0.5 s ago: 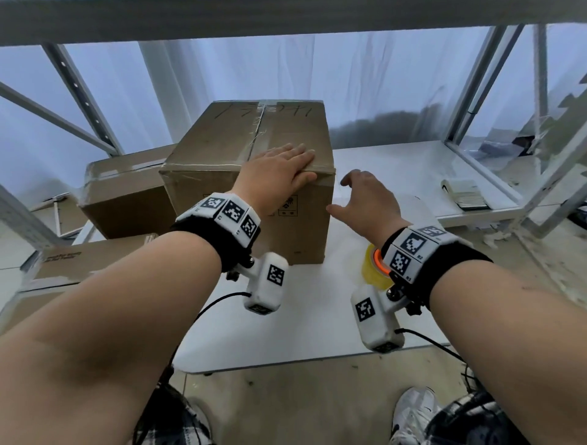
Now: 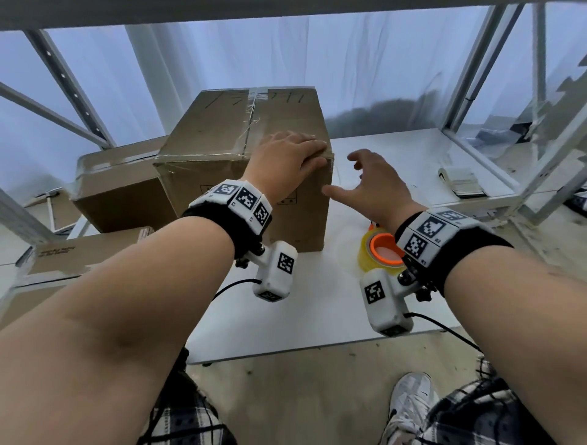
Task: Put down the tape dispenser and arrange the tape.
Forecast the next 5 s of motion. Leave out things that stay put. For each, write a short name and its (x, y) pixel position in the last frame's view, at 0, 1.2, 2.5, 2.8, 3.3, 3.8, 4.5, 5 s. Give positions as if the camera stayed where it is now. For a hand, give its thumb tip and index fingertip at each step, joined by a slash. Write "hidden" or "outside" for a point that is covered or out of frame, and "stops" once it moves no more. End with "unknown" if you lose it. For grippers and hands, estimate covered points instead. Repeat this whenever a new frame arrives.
large taped cardboard box with handwriting: (249, 167) (249, 167) (242, 166) (238, 167) (244, 167) (259, 166) (257, 154) (262, 145)
left hand: (324, 158)/(324, 140) (320, 157)/(322, 141) (301, 204)/(294, 157) (312, 203)/(286, 154) (215, 157)/(195, 139) (242, 178)/(250, 162) (215, 126)/(200, 112) (197, 112)/(182, 126)
right hand: (322, 186)/(347, 157) (320, 197)/(325, 197) (295, 167)/(314, 155) (295, 160)/(309, 155) (308, 145)/(309, 151) (284, 133)/(344, 142) (311, 127)/(321, 116) (323, 103)/(331, 125)

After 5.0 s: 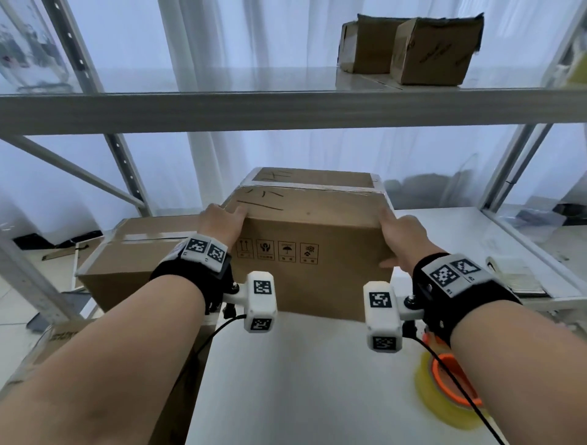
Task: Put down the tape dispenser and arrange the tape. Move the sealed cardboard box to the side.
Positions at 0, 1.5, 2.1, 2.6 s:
orange tape dispenser with yellowish tape roll: (451, 384) (451, 384) (449, 369) (431, 305)
left hand: (244, 204)/(225, 214) (329, 314)/(319, 305) (369, 330)/(359, 319) (357, 274)/(350, 268)
right hand: (380, 205)/(384, 225) (422, 343)/(436, 321) (421, 379)/(461, 337) (408, 317)/(442, 286)

